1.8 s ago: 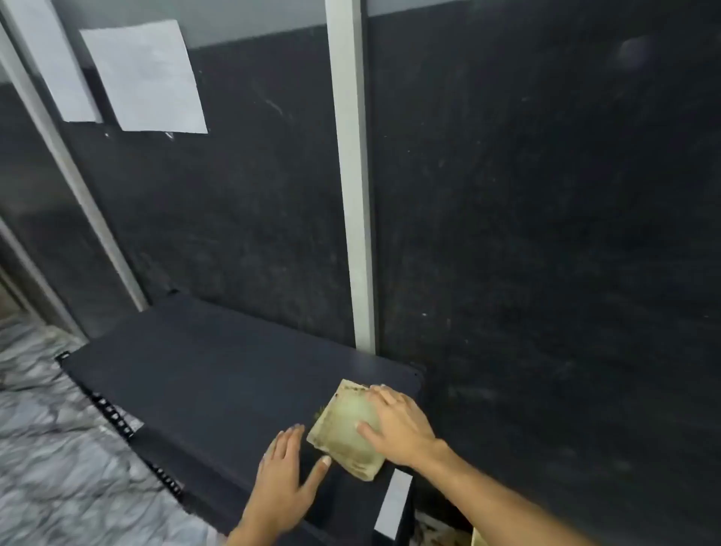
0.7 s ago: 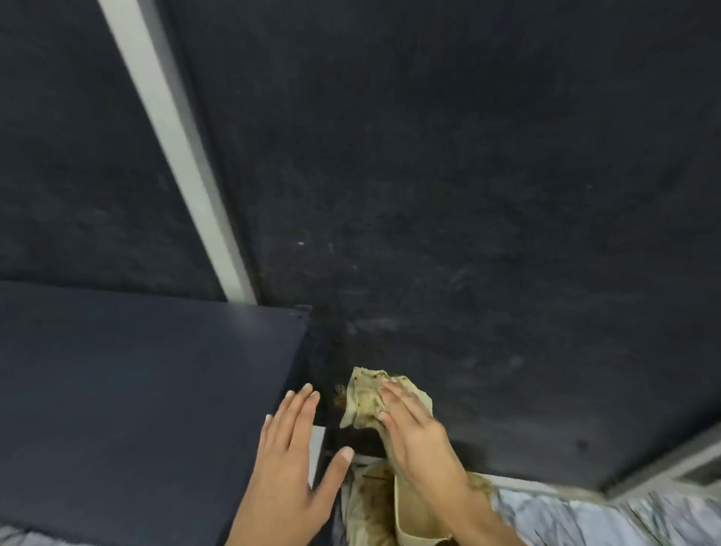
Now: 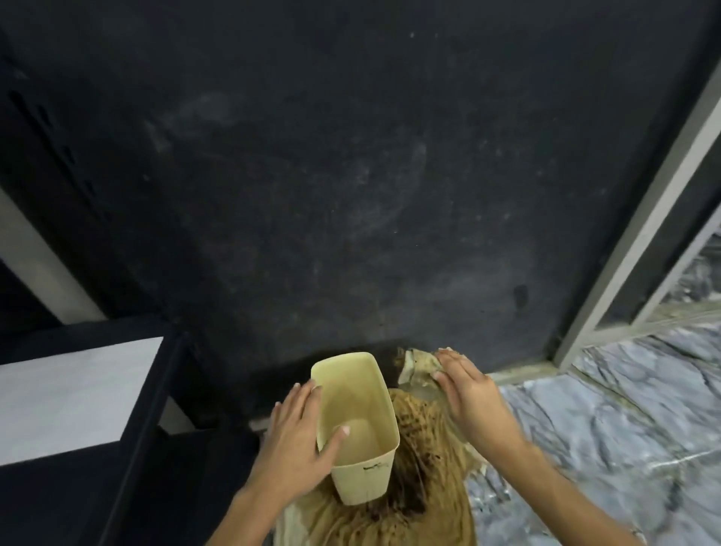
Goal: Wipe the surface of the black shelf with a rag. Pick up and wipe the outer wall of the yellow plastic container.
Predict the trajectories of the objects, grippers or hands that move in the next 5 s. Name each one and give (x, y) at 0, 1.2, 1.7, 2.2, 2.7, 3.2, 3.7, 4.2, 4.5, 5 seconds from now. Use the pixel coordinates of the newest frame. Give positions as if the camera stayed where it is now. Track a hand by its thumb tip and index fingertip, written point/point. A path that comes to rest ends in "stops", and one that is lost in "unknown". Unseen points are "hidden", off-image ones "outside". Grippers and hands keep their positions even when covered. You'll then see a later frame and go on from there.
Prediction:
stained pale green rag: (421, 374) (415, 440) (364, 454) (360, 448) (359, 448) (412, 436) (442, 466) (416, 441) (410, 451) (376, 444)
yellow plastic container: (356, 423) (359, 447) (380, 471) (380, 473) (383, 472) (370, 479) (383, 474) (376, 465) (372, 466) (389, 470)
left hand: (346, 419)/(318, 378) (349, 462)/(348, 450) (349, 491)/(342, 470) (352, 503)/(345, 468) (358, 501)/(353, 468) (354, 511)/(349, 478) (352, 403)/(351, 416) (355, 465)/(355, 444) (362, 467)/(343, 443) (362, 481)/(348, 443)
right hand: (438, 377)/(438, 359) (424, 428)/(418, 437) (350, 461)/(355, 426) (337, 453)/(338, 425) (343, 452)/(344, 423) (409, 436)/(412, 419) (441, 460)/(436, 442) (421, 434)/(415, 410) (406, 451)/(401, 427) (360, 450)/(356, 418)

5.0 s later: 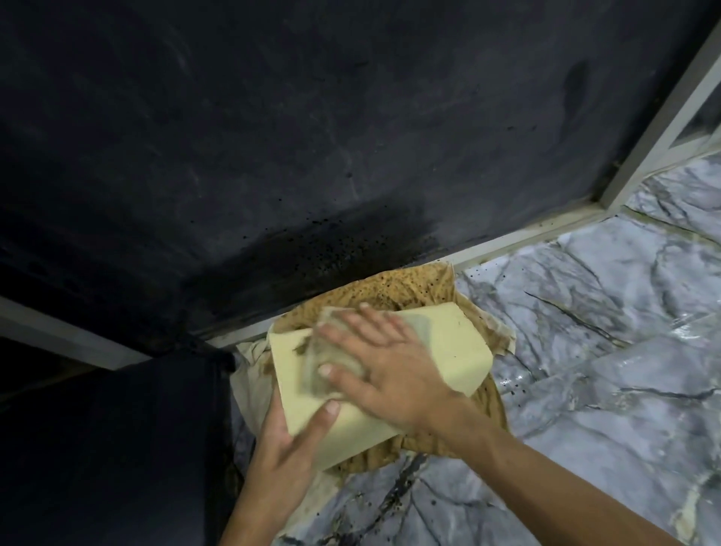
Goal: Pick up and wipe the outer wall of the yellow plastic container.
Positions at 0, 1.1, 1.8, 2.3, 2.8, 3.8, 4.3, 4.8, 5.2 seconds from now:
stained pale green rag: (358, 347) (435, 325) (491, 342) (563, 329) (535, 363) (397, 331) (387, 349) (384, 379) (427, 334)
yellow plastic container: (381, 381) (367, 388) (393, 373) (368, 382) (364, 376) (351, 385) (353, 388) (365, 382) (358, 389)
left hand: (339, 404)/(316, 352) (345, 420)/(313, 369) (337, 345)/(327, 328) (338, 431)/(309, 381) (357, 424)/(325, 367) (346, 436)/(319, 390) (346, 446)/(322, 398) (355, 439)/(325, 388) (357, 446)/(333, 404)
right hand: (331, 360)/(324, 316) (425, 311)/(432, 302) (480, 314)/(482, 325) (599, 289)/(562, 315) (571, 324)/(520, 329) (391, 327)/(402, 302) (364, 354)/(372, 315) (361, 389)/(359, 345) (425, 333)/(429, 310)

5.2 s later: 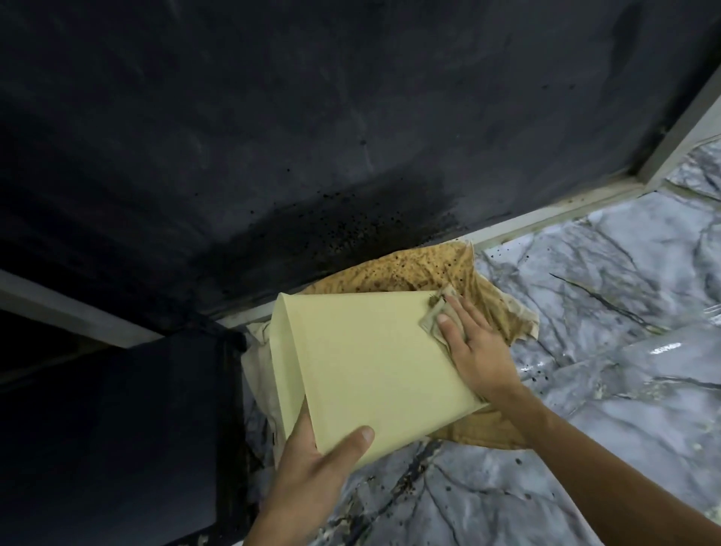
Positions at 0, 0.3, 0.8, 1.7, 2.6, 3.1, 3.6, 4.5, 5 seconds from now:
stained pale green rag: (445, 317) (461, 323) (509, 324) (448, 339) (431, 309) (343, 339) (423, 315) (516, 292) (490, 295)
yellow plastic container: (372, 374) (380, 370) (377, 372) (359, 370) (358, 371) (372, 366) (356, 372) (327, 294) (337, 319)
left hand: (370, 433)/(345, 389) (323, 325)/(309, 307) (326, 368)/(303, 328) (331, 403)/(320, 367) (336, 412)/(315, 366) (333, 410)/(314, 358) (314, 376)/(300, 342) (338, 361)/(376, 324) (342, 386)/(385, 345)
right hand: (443, 316)/(447, 292) (460, 325)/(458, 304) (524, 292)/(502, 309) (445, 326)/(435, 287) (427, 300)/(435, 274) (317, 356)/(303, 310) (416, 311)/(415, 280) (525, 301)/(522, 272) (492, 304)/(488, 262)

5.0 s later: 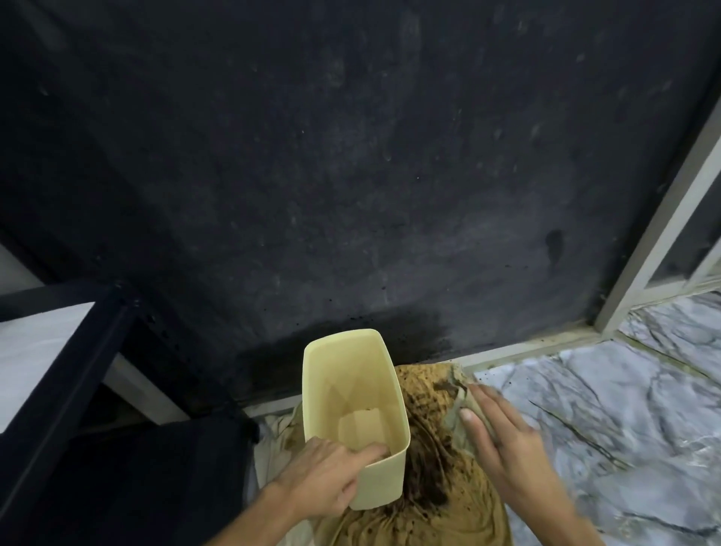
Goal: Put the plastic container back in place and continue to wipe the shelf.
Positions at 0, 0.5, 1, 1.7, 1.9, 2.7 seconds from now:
stained pale green rag: (462, 411) (419, 286) hidden hidden hidden hidden
yellow plastic container: (356, 417) (331, 333) hidden hidden hidden hidden
left hand: (353, 474)/(388, 442) (310, 325)/(291, 264) unknown
right hand: (462, 417)/(462, 387) (427, 316)/(427, 272) unknown

